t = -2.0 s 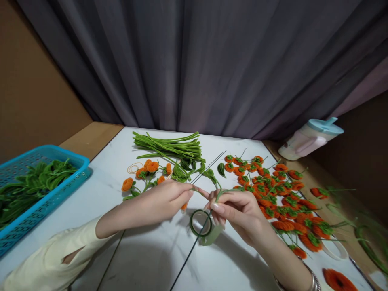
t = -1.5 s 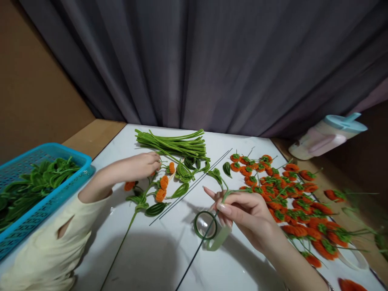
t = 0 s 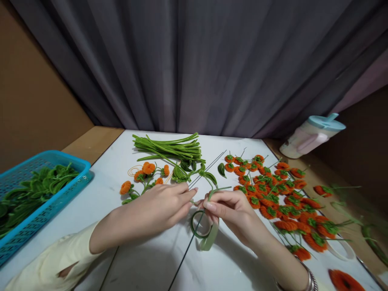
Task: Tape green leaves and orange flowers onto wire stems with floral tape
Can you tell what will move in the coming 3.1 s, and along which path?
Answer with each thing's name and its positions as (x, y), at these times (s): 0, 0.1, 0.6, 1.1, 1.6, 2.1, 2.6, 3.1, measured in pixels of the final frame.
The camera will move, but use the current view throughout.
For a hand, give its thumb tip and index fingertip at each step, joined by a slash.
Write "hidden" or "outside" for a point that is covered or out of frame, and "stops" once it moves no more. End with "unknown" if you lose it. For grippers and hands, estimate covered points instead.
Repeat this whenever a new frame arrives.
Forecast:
left hand: (193, 203)/(196, 202) (195, 205)/(196, 204) (192, 208)/(195, 208) (196, 206)/(195, 208) (199, 206)/(193, 207) (191, 200)/(191, 201) (187, 203)/(189, 213) (192, 205)/(193, 213)

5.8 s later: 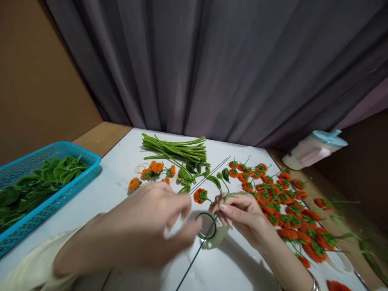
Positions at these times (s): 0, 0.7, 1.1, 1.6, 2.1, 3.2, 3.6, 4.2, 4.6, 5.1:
green wire stem: (209, 230) (207, 232) (208, 230) (212, 230) (212, 228) (213, 225) (212, 219) (213, 225) (221, 227) (226, 231)
orange pipe-cleaner flower: (201, 196) (217, 191) (229, 186) (238, 188) (236, 189) (206, 172) (207, 190) (214, 193) (219, 195) (218, 193)
left hand: (181, 235)/(181, 224) (216, 197)/(224, 189) (220, 192)/(219, 196) (218, 184)/(217, 198) (231, 195)/(226, 194) (211, 166)/(209, 175) (227, 179)/(205, 188) (236, 181)/(216, 197) (238, 183)/(220, 202) (233, 181)/(220, 192)
right hand: (219, 205)/(220, 214) (219, 204)/(212, 212) (221, 202)/(211, 204) (223, 200)/(217, 212) (221, 198)/(215, 211) (231, 196)/(223, 186) (226, 196)/(220, 188) (225, 197)/(218, 203) (228, 199)/(226, 210) (236, 202)/(229, 209)

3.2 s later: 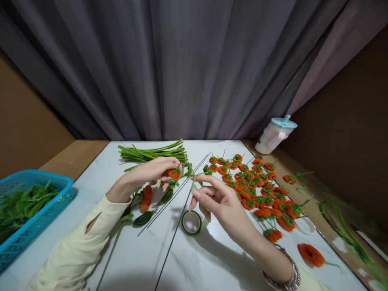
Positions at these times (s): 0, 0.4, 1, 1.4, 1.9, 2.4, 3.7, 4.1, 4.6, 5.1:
green wire stem: (180, 220) (180, 215) (181, 220) (186, 220) (188, 223) (182, 221) (178, 218) (179, 220) (180, 221) (190, 204)
orange pipe-cleaner flower: (175, 172) (170, 190) (176, 191) (178, 191) (181, 190) (197, 176) (182, 168) (186, 172) (182, 173) (189, 165)
left hand: (181, 166)/(181, 174) (192, 175)/(174, 188) (198, 176)/(184, 194) (199, 177)/(186, 198) (193, 176)/(191, 189) (205, 168)/(198, 172) (193, 164)/(190, 167) (192, 161)/(192, 167) (190, 162)/(198, 179) (143, 178)/(147, 175)
right hand: (193, 190)/(191, 182) (190, 191)/(189, 185) (188, 192)/(186, 199) (191, 193)/(192, 204) (195, 194)/(192, 202) (188, 191)/(188, 203) (186, 191)/(185, 195) (187, 193)/(185, 196) (191, 192)/(188, 194) (198, 187)/(195, 188)

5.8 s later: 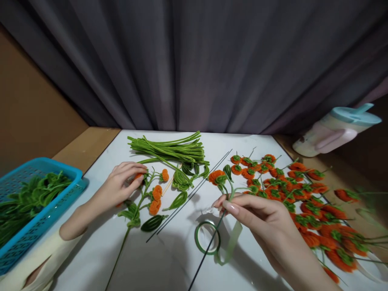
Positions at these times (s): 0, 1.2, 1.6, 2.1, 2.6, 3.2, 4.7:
green wire stem: (216, 230) (219, 288) (215, 287) (215, 287) (213, 284) (221, 266) (217, 260)
orange pipe-cleaner flower: (217, 178) (215, 193) (213, 190) (210, 190) (209, 188) (195, 236) (208, 234)
left hand: (143, 177)/(147, 174) (226, 201)/(217, 204) (225, 199)/(218, 201) (220, 206)/(216, 192) (217, 201)/(212, 190) (208, 249)/(203, 261) (236, 229)/(227, 248)
right hand: (225, 205)/(220, 207) (229, 239)/(227, 255) (225, 239)/(222, 251) (225, 240)/(223, 255) (224, 239)/(222, 255) (239, 209)/(233, 221) (238, 201)/(234, 207)

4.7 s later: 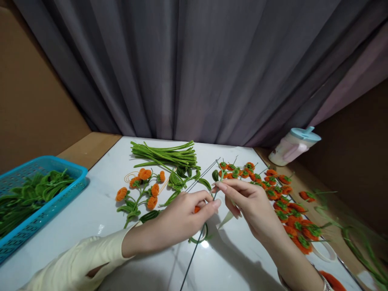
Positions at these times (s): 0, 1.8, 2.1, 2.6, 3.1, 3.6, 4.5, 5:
green wire stem: (204, 225) (199, 225) (197, 224) (195, 226) (197, 226) stops
orange pipe-cleaner flower: (198, 209) hidden hidden (215, 179) (214, 179) (214, 178) (224, 181) (227, 184)
left hand: (217, 203)/(211, 219) (210, 180)/(214, 187) (221, 186)/(221, 185) (216, 182)/(219, 178) (209, 183)/(216, 178) (211, 181)/(214, 174) (221, 172)/(224, 175) (218, 170)/(224, 172)
right hand: (218, 183)/(216, 190) (209, 192)/(205, 197) (207, 193)/(204, 201) (205, 195)/(202, 198) (210, 189)/(202, 198) (209, 189)/(202, 189) (210, 189)/(201, 189) (211, 189)/(208, 192)

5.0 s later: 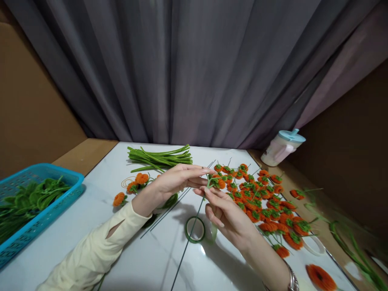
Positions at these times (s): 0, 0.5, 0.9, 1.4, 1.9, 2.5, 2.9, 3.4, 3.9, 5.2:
green wire stem: (194, 224) (192, 224) (193, 224) (191, 223) (190, 224) (189, 224) (189, 224) (188, 231) (190, 238) (190, 232)
orange pipe-cleaner flower: (219, 184) (225, 187) (226, 187) (226, 186) (222, 182) (224, 183) (225, 183) (234, 190) (237, 195) (239, 191)
left hand: (211, 171)/(216, 173) (205, 172)/(206, 178) (211, 199)/(210, 206) (214, 193)/(210, 204) (210, 191)/(205, 200) (208, 190)/(204, 198) (209, 190)/(205, 200) (209, 193)/(208, 204) (211, 200)/(207, 214) (215, 199)/(210, 214)
right hand: (204, 189)/(202, 192) (203, 186)/(204, 196) (206, 186)/(205, 198) (207, 186)/(206, 197) (206, 188)/(208, 190) (207, 188)/(206, 189) (207, 189)/(205, 189) (211, 194)/(209, 194) (213, 198)/(218, 203) (215, 193)/(216, 200)

